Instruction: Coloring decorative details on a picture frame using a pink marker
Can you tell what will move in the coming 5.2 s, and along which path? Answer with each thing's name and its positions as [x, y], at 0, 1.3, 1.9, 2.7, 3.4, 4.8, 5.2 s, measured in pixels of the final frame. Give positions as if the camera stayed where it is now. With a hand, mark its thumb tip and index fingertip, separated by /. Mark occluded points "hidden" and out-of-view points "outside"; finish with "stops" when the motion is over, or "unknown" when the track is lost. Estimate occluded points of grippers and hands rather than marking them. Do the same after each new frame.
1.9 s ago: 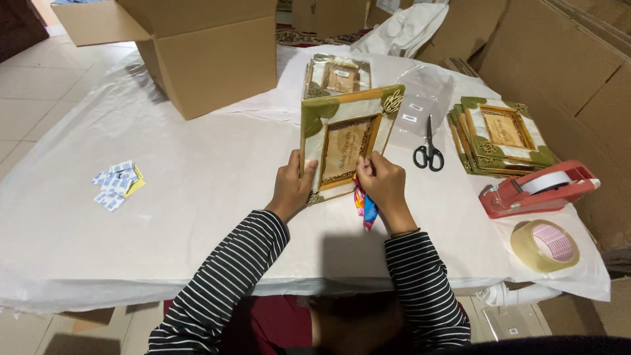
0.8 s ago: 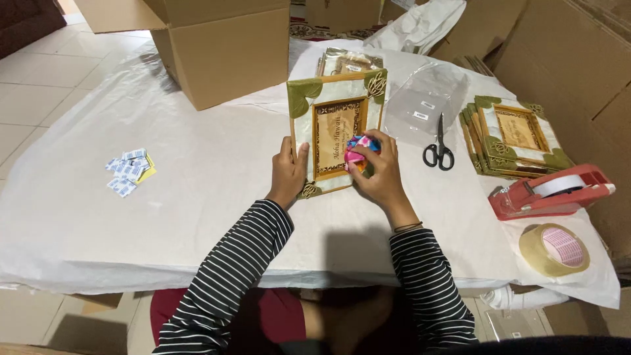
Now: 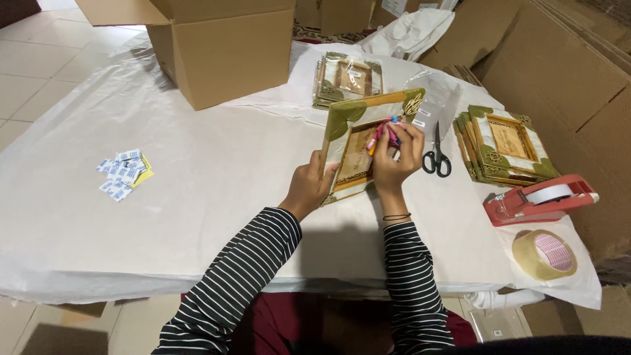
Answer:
green and white picture frame: [367, 147] [367, 141] [369, 146] [353, 137] [363, 141] [359, 139] [352, 137]
pink multicolored cloth: [385, 135] [369, 172] [389, 130] [344, 175] [364, 173] [344, 151] [347, 170]
left hand: [336, 165]/[327, 160] [355, 163]/[330, 157] [356, 177]/[331, 160] [334, 156]/[318, 157] [349, 159]/[326, 155] [339, 160]/[327, 157] [336, 158]/[321, 159]
right hand: [386, 124]/[389, 124] [370, 178]/[372, 180] [383, 135]/[384, 135] [339, 176]/[339, 172] [362, 182]/[367, 182] [339, 164]/[337, 152] [345, 171]/[346, 173]

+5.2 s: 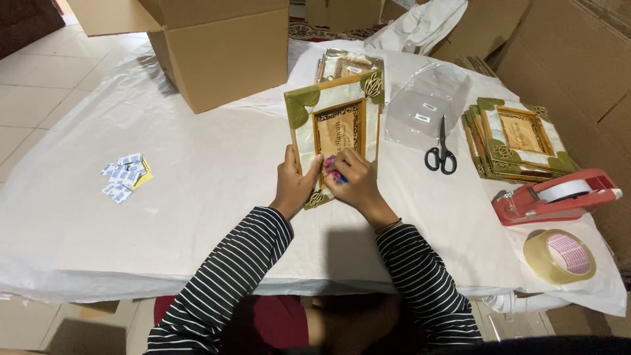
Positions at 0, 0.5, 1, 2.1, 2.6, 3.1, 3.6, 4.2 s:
green and white picture frame: [336, 136] [355, 146] [352, 139] [353, 140] [342, 136] [335, 139] [335, 137] [354, 148]
pink multicolored cloth: [334, 170] [376, 138] [340, 164] [341, 159] [341, 160] [350, 158] [330, 179] [375, 152]
left hand: [321, 158]/[306, 159] [337, 172]/[322, 168] [335, 174]/[321, 166] [329, 165]/[317, 158] [323, 162]/[307, 160] [312, 158]/[305, 159] [308, 157]/[305, 157] [326, 172]/[319, 173]
right hand: [332, 170]/[333, 172] [376, 137]/[375, 133] [331, 166]/[339, 162] [342, 165]/[341, 150] [342, 163]/[338, 163] [345, 162]/[346, 159] [326, 183]/[328, 179] [374, 154]/[374, 150]

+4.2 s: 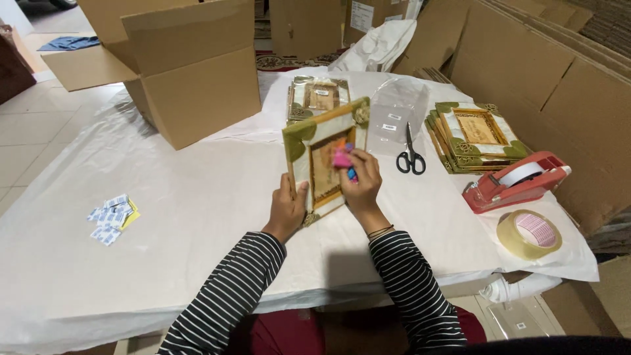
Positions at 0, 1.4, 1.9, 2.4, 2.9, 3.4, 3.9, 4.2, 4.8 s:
green and white picture frame: [327, 160] [349, 176] [360, 183] [326, 166] [317, 162] stops
pink multicolored cloth: [346, 161] [401, 144] [409, 151] [371, 155] [362, 159] [360, 151] [364, 148] [364, 148] [361, 154]
left hand: [304, 185]/[298, 188] [312, 195]/[306, 196] [318, 213]/[310, 213] [296, 182]/[291, 186] [285, 173]/[283, 172] [284, 176]/[278, 170] stops
right hand: [346, 163]/[345, 159] [377, 164]/[396, 143] [419, 170]/[407, 157] [366, 153]/[364, 167] [361, 156]/[357, 174] [354, 167]/[354, 142] [362, 159]/[360, 141] [361, 153]/[354, 143] [356, 160]/[348, 152]

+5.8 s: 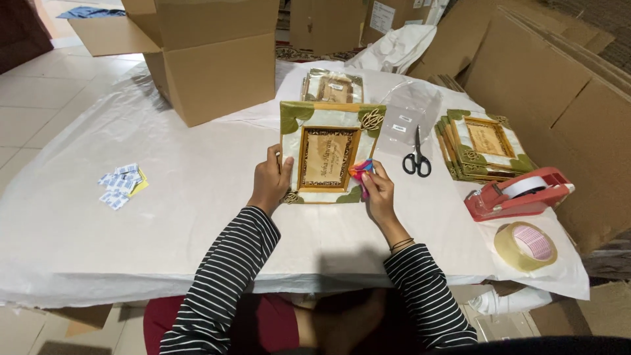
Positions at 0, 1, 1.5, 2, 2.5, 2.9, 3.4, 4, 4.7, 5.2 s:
pink multicolored cloth: [362, 174] [375, 149] [369, 157] [363, 164] [363, 166] [367, 168] [359, 174] [361, 172] [381, 167] [387, 166]
left hand: [290, 158]/[284, 149] [288, 161]/[280, 150] [287, 159]/[280, 149] [286, 158]/[281, 149] [289, 158]/[284, 148] [289, 158]/[284, 149] [286, 159]/[280, 149] [285, 161]/[278, 150] [290, 161]/[278, 150] [300, 167]/[276, 149]
right hand: [361, 175]/[353, 171] [370, 148]/[388, 138] [366, 156]/[376, 149] [353, 162]/[370, 159] [355, 167]/[371, 158] [359, 167]/[357, 174] [344, 178]/[352, 174] [346, 171]/[357, 173] [378, 159]/[382, 153] [392, 154]/[394, 149]

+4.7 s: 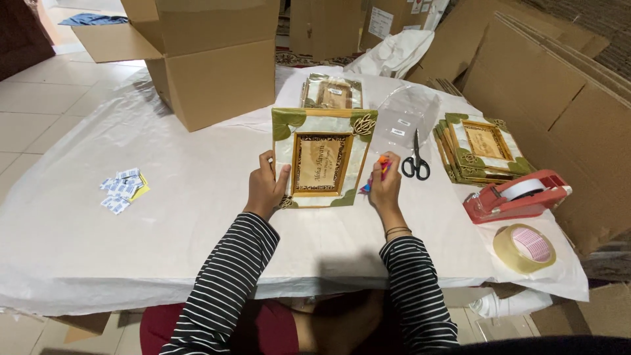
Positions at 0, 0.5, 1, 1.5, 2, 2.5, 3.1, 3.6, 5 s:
pink multicolored cloth: [379, 171] [385, 170] [383, 169] [356, 174] [347, 168] [351, 152] [350, 152] [348, 159] [353, 153]
left hand: [288, 166]/[276, 155] [298, 172]/[273, 154] [301, 164]/[283, 149] [312, 164]/[295, 151] [308, 164]/[292, 156] [311, 169]/[295, 159] stops
right hand: [375, 163]/[379, 158] [389, 158]/[391, 153] [390, 170]/[391, 168] [347, 172]/[356, 177] [347, 174]/[341, 170] [348, 162]/[347, 143] [345, 158]/[350, 135] [349, 164]/[344, 156] [354, 163]/[350, 145]

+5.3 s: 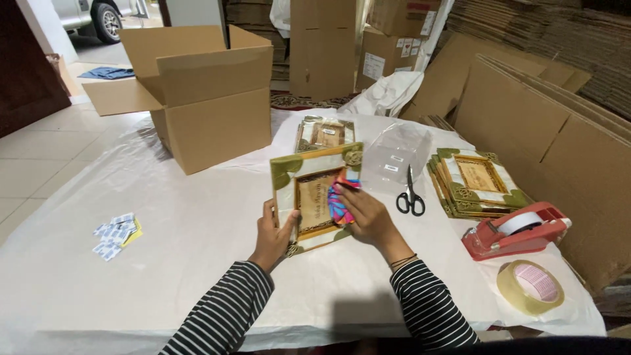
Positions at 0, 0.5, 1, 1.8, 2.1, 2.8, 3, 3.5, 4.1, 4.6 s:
green and white picture frame: [317, 198] [319, 202] [317, 199] [303, 197] [306, 198] [325, 202] stops
pink multicolored cloth: [341, 201] [346, 197] [341, 202] [330, 217] [329, 222] [308, 242] [304, 250] [314, 240] [340, 220] [371, 202]
left hand: [296, 211]/[284, 203] [294, 214]/[283, 206] [293, 215]/[285, 208] [284, 204]/[277, 201] [286, 205]/[278, 203] [294, 212]/[289, 199] [302, 216]/[287, 196] [307, 225]/[284, 198] stops
right hand: [343, 214]/[335, 196] [354, 206]/[342, 193] [340, 219]/[338, 198] [328, 228]/[325, 213] [327, 235]/[325, 216] [311, 255]/[303, 242] [308, 256]/[299, 240] [316, 245]/[314, 234] [342, 226]/[343, 213] [380, 196]/[381, 196]

